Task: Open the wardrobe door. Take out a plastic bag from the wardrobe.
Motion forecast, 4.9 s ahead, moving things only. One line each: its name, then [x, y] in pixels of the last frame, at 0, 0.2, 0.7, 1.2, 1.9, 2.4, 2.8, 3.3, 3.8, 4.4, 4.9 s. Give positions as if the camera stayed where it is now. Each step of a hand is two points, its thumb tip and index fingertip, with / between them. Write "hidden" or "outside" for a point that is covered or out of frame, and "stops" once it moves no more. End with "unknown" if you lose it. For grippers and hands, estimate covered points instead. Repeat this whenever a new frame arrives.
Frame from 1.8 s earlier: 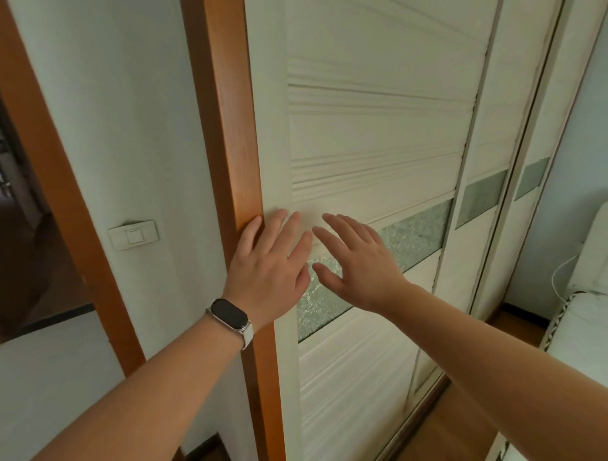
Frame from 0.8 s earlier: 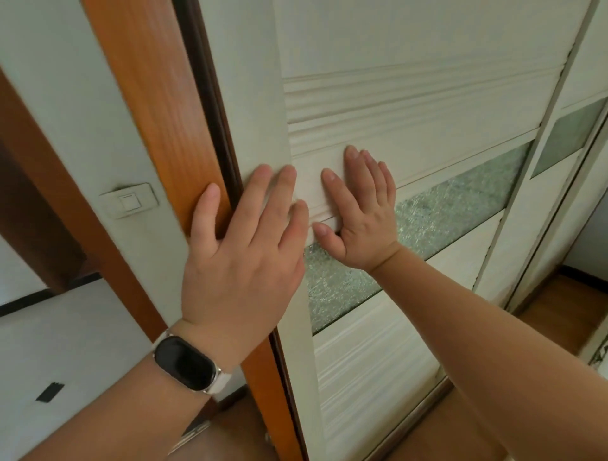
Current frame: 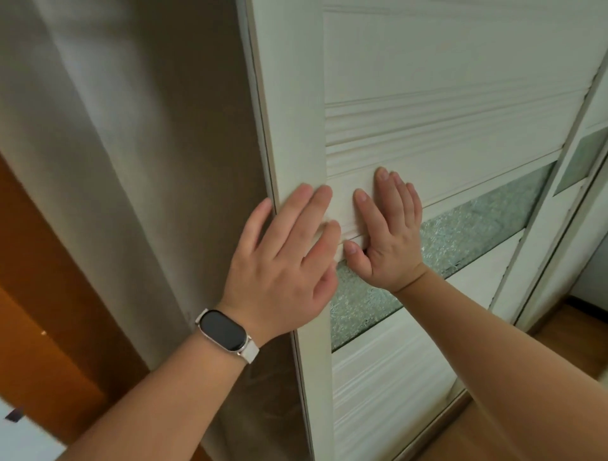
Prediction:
white sliding wardrobe door: [437, 195] [452, 185] [483, 179] [513, 168] [533, 163] [539, 163] [537, 166] [546, 164] [547, 154] [422, 385] [422, 385]
left hand: [327, 250]/[327, 221] [348, 242]/[351, 218] [396, 221]/[401, 198] [446, 203]/[451, 183] [468, 192]/[474, 178] [480, 188]/[484, 176] [495, 184]/[502, 169] [519, 173]/[525, 158] [523, 174]/[523, 167] [426, 257]/[426, 244] [336, 312]/[333, 302]
right hand: [347, 229]/[360, 178] [368, 221]/[381, 171] [415, 202]/[430, 160] [461, 183]/[474, 146] [472, 174]/[494, 133] [484, 170]/[506, 131] [503, 164]/[513, 136] [528, 154]/[537, 129] [533, 160]/[545, 135] [473, 254]/[476, 237] [376, 300]/[375, 286]

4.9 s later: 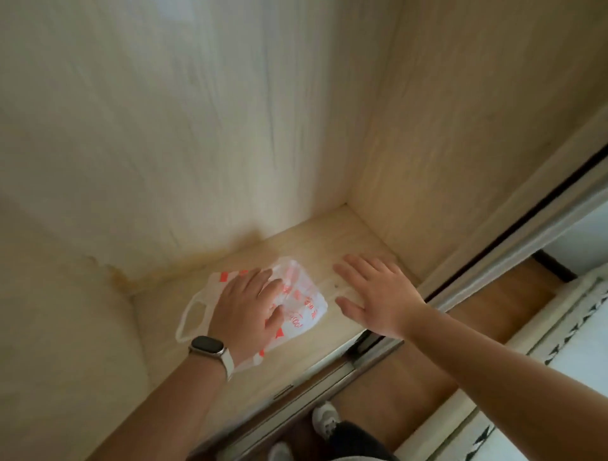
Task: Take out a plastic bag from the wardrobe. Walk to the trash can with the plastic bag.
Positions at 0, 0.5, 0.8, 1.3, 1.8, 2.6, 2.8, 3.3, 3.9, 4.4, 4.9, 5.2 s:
white plastic bag with red print: [280, 306] [280, 306] [280, 306] [263, 310] [262, 306] [258, 293] [255, 288] [237, 283] [215, 299] [175, 370] outside outside
left hand: [279, 307]/[279, 287] [237, 329]/[221, 317] [257, 352]/[230, 320] [249, 357]/[229, 341] [238, 336]/[231, 336] [244, 289]/[227, 287] [233, 281]/[223, 284] [195, 297]/[192, 300] [160, 339]/[162, 340] outside outside unknown
right hand: [338, 299]/[340, 270] [278, 319]/[273, 298] [265, 338]/[254, 311] [259, 340]/[256, 320] [252, 332]/[252, 317] [243, 303]/[241, 297] [240, 296]/[238, 291] [224, 311]/[209, 277] [198, 381]/[161, 330] outside/[153, 433] outside unknown

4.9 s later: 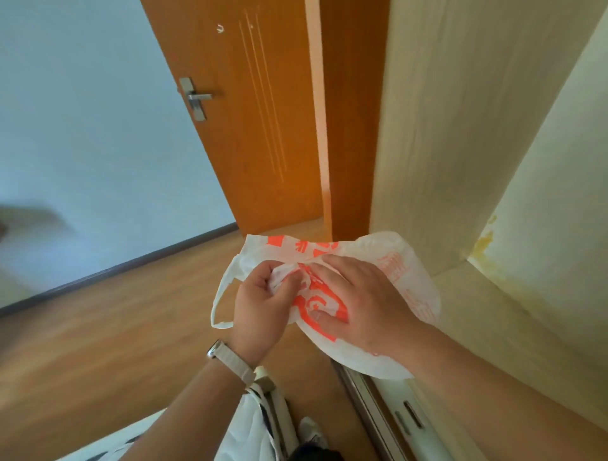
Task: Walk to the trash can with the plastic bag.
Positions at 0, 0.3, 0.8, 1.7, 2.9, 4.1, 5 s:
white plastic bag with red print: [328, 285] [258, 273] [193, 229] [81, 224] outside outside outside
left hand: [297, 269]/[296, 271] [228, 263]/[228, 266] [166, 226]/[166, 228] [51, 224]/[51, 230] outside outside outside
right hand: [309, 311]/[312, 265] [243, 295]/[244, 260] [186, 250]/[183, 224] [74, 233]/[62, 229] outside outside outside

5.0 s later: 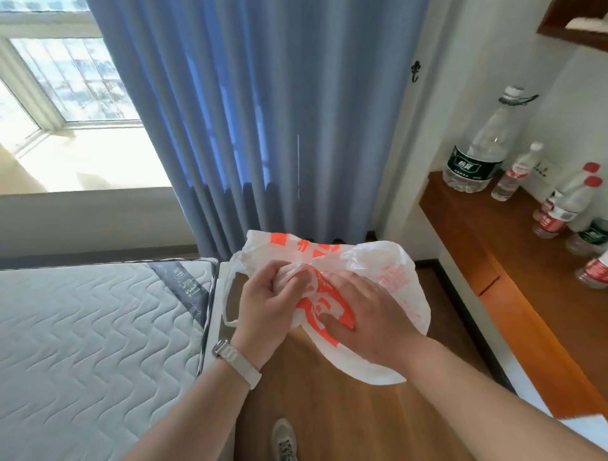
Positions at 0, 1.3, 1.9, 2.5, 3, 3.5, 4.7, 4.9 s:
white plastic bag with red print: [331, 295] [279, 125] [233, 115] [143, 109] [78, 125] [22, 111] outside outside
left hand: [304, 271]/[304, 273] [264, 115]/[263, 117] [216, 101]/[213, 109] [120, 98]/[118, 106] [54, 117]/[54, 123] outside/[1, 106] outside outside
right hand: [317, 311]/[320, 273] [274, 133]/[271, 121] [231, 124]/[223, 114] [147, 120]/[130, 108] [86, 133]/[64, 128] [31, 122]/[12, 116] outside outside

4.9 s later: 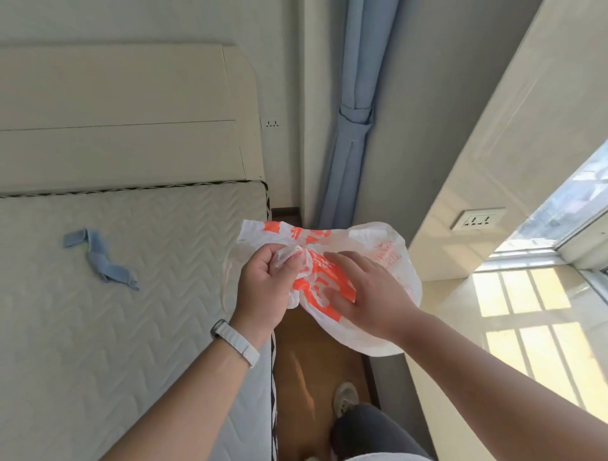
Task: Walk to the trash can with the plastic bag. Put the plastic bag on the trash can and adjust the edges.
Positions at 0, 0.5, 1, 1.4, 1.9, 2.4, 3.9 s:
white plastic bag with red print: [325, 276] [330, 186] [326, 158] [310, 160] [295, 197] [298, 226] [308, 251]
left hand: [299, 251]/[297, 251] [311, 169]/[311, 173] [312, 144]/[311, 147] [301, 146]/[297, 154] [289, 192]/[287, 193] [303, 224]/[302, 224] [311, 242]/[313, 242]
right hand: [323, 287]/[324, 254] [325, 197]/[323, 180] [324, 166]/[321, 156] [309, 170]/[310, 165] [293, 206]/[296, 201] [301, 238]/[303, 233] [314, 247]/[322, 242]

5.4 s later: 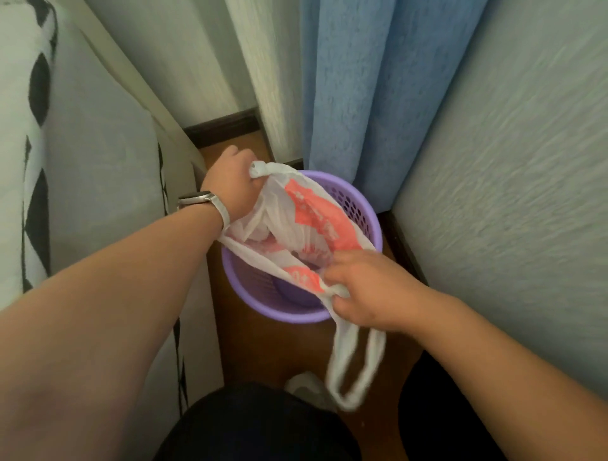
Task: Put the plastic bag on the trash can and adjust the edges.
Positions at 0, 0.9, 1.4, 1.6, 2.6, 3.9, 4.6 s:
white plastic bag with red print: [299, 238] [302, 239] [311, 227] [310, 228] [305, 252] [302, 234] [304, 235]
left hand: [261, 165]/[256, 169] [289, 229]/[290, 191] [282, 209]/[287, 168] [279, 207]/[278, 183] [277, 322]/[274, 294] [272, 249]/[253, 212] [271, 253]/[250, 219]
right hand: [332, 300]/[328, 292] [323, 278]/[329, 233] [341, 243]/[361, 184] [346, 237]/[361, 193] [348, 306]/[354, 317] [350, 259]/[367, 218] [349, 259]/[374, 212]

